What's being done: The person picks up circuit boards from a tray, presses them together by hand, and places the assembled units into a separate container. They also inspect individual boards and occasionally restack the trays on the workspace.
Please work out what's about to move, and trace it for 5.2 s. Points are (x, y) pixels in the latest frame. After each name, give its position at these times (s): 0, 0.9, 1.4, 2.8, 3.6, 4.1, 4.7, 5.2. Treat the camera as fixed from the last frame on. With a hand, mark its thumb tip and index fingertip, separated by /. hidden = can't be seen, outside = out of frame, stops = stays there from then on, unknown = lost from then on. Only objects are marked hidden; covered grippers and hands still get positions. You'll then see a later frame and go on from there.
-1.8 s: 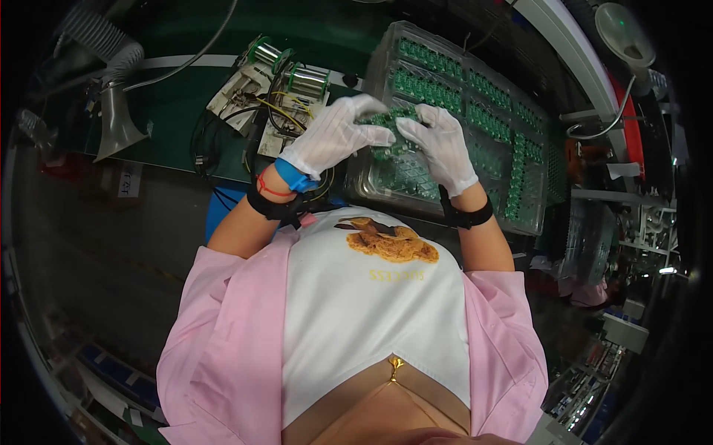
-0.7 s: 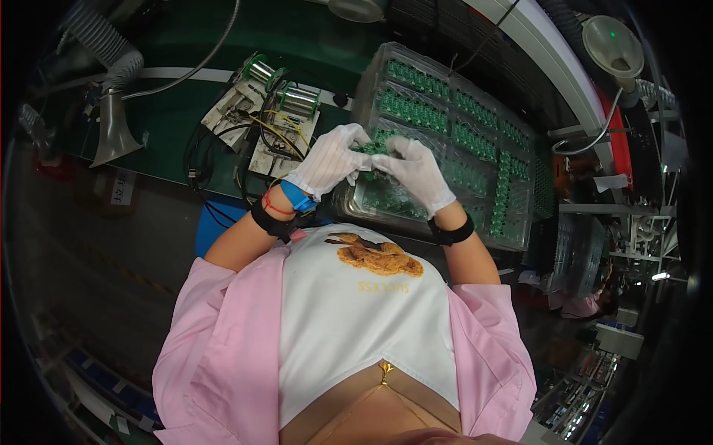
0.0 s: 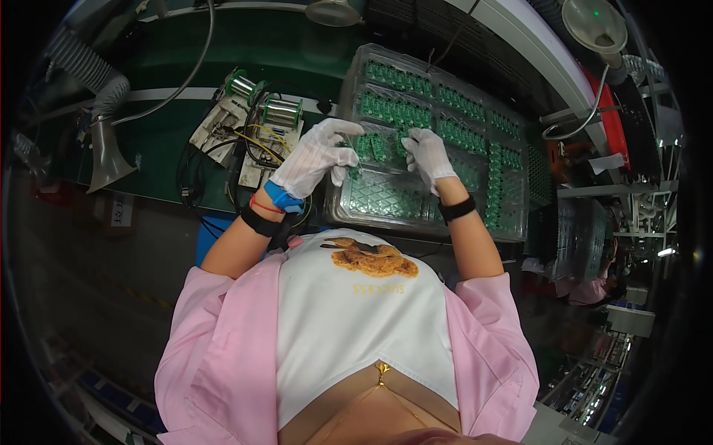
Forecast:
green circuit board strip: (494, 187) (494, 187) (499, 178) (463, 250) (337, 187) (396, 217) (378, 175) (416, 201)
small green circuit board: hidden hidden hidden hidden hidden (430, 199) (424, 156) hidden
left hand: (357, 158)/(358, 148) (358, 111)/(345, 97) (335, 151)/(337, 144) (448, 265)/(446, 245) (332, 191)/(341, 182) (392, 224)/(392, 210) (369, 178)/(391, 143) (401, 207)/(411, 181)
right hand: (398, 142)/(401, 139) (404, 153)/(415, 136) (495, 189)/(508, 190) (468, 250)/(475, 241) (416, 150)/(424, 138) (427, 184)/(419, 182) (423, 147)/(433, 141) (420, 207)/(424, 196)

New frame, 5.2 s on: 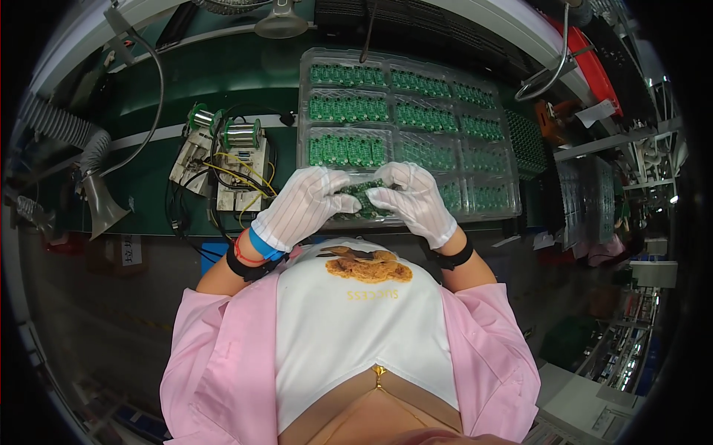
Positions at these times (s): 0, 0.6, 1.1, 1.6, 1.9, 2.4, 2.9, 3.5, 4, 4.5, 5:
green circuit board strip: (362, 198) (336, 180) (339, 184) (370, 181) (396, 180) (379, 171) (382, 180) (406, 200) (382, 198) (395, 196) (390, 191)
left hand: (352, 207)/(357, 179) (331, 190)/(328, 173) (333, 187)/(334, 162) (376, 191)/(376, 151) (396, 199)/(389, 182) (383, 185)/(376, 174) (374, 184)/(369, 167) (389, 202)/(392, 190) (372, 194)/(372, 179) (387, 197)/(386, 183) (380, 196)/(387, 173)
right hand: (371, 204)/(370, 192) (397, 138)/(399, 128) (395, 146)/(404, 130) (374, 195)/(378, 178) (403, 186)/(416, 182) (416, 153)/(417, 149) (398, 161)/(404, 153) (418, 193)/(418, 192) (416, 147)/(420, 143) (400, 197)/(404, 181) (423, 149)/(424, 144)

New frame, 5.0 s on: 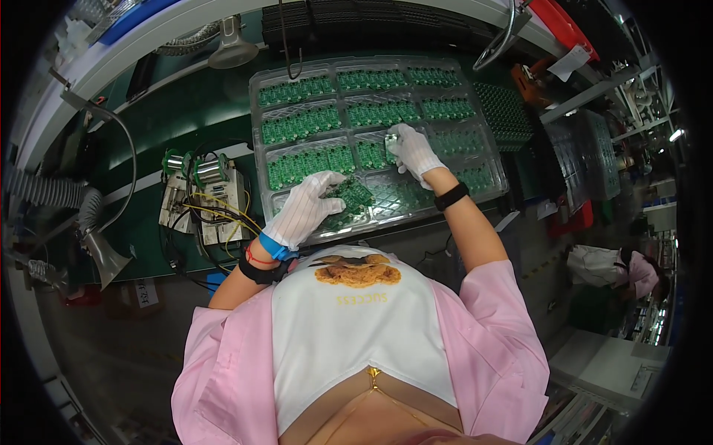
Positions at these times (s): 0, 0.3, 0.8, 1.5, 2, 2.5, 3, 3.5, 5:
green circuit board strip: (351, 200) (349, 197) (320, 205) (330, 188) (328, 176) (335, 188) (341, 199) (346, 182) (340, 214)
left hand: (342, 206)/(344, 182) (335, 204)/(341, 168) (322, 195)/(311, 174) (329, 203)/(326, 164) (339, 193)/(337, 162) (341, 236)/(348, 229) (333, 208)/(333, 193) (345, 194)/(349, 165) (343, 197)/(337, 185)
right hand: (388, 146)/(390, 140) (386, 154)/(391, 140) (347, 197)/(360, 185) (394, 147)/(402, 136) (338, 202)/(349, 189) (387, 194)/(378, 195) (409, 147)/(415, 144) (356, 199)/(369, 184) (420, 145)/(431, 136)

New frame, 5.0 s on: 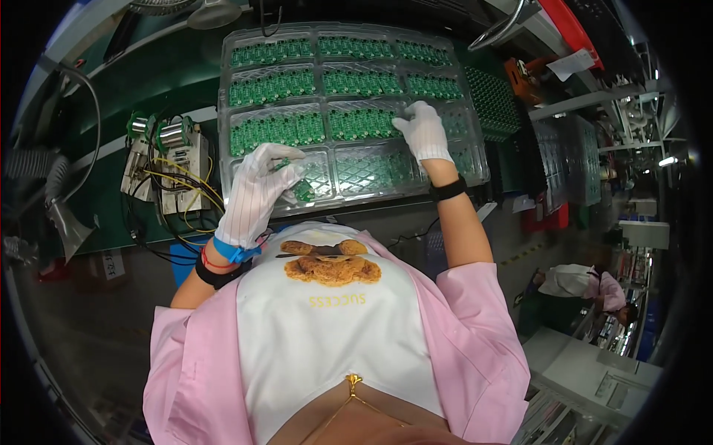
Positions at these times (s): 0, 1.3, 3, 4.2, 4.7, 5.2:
green circuit board strip: hidden hidden (438, 154) (462, 138) (441, 113) (467, 169)
green circuit board strip: hidden hidden (401, 154) (306, 109) (324, 105) (324, 105)
left hand: (303, 167)/(298, 154) (343, 133)/(339, 102) (423, 172)/(425, 140) (315, 108)/(284, 104) (430, 148)/(447, 131) (454, 186)/(460, 175)
right hand: (398, 119)/(410, 111) (484, 186)/(495, 176) (443, 150)/(439, 121) (460, 134)/(460, 122) (449, 156)/(455, 135) (484, 180)/(485, 164)

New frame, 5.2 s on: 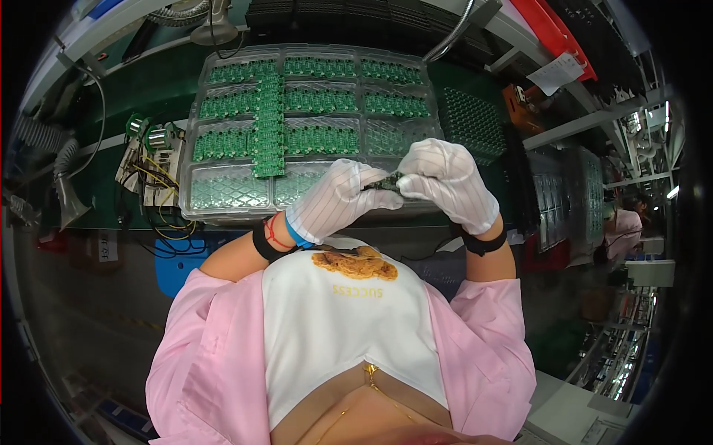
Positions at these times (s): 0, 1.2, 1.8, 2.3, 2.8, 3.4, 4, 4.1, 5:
green circuit board strip: (387, 182) (389, 195) (345, 150) (372, 162) (352, 168) (358, 154) (319, 165) (315, 166) (377, 173)
small green circuit board: hidden (411, 189) (385, 139) hidden hidden hidden hidden hidden hidden
left hand: (380, 203)/(386, 190) (391, 202)/(390, 189) (351, 143)/(345, 127) (367, 162)/(362, 144) (352, 172)/(356, 156) (358, 168)/(344, 131) (322, 175)/(306, 159) (320, 181)/(308, 164) (377, 190)/(372, 168)
right hand: (394, 192)/(402, 175) (406, 177)/(416, 174) (386, 130)/(399, 123) (393, 157)/(402, 146) (400, 136)/(402, 144) (399, 131)/(407, 128) (391, 128)/(393, 126) (394, 127)/(396, 125) (386, 171)/(392, 160)

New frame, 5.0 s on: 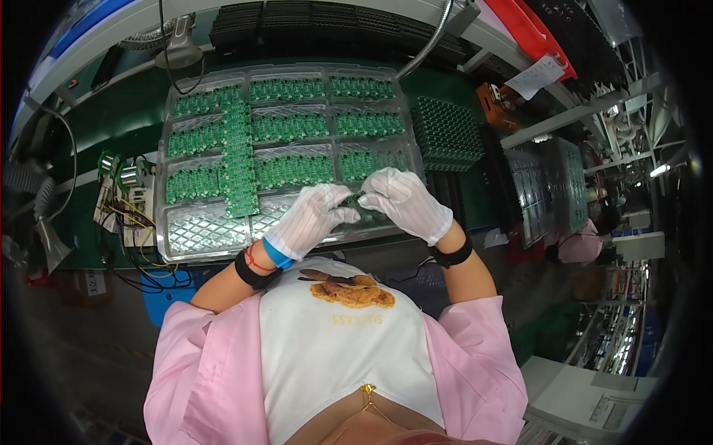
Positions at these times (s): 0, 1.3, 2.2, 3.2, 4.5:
green circuit board strip: (353, 204) (368, 193) (370, 185) (323, 205) (336, 193)
left hand: (354, 219)/(347, 198) (365, 204)/(355, 188) (361, 195)/(375, 157) (326, 188)/(325, 174) (332, 201)/(333, 182)
right hand: (362, 202)/(367, 189) (375, 191)/(376, 175) (383, 189)/(382, 177) (395, 153)/(399, 138) (422, 158)/(423, 154)

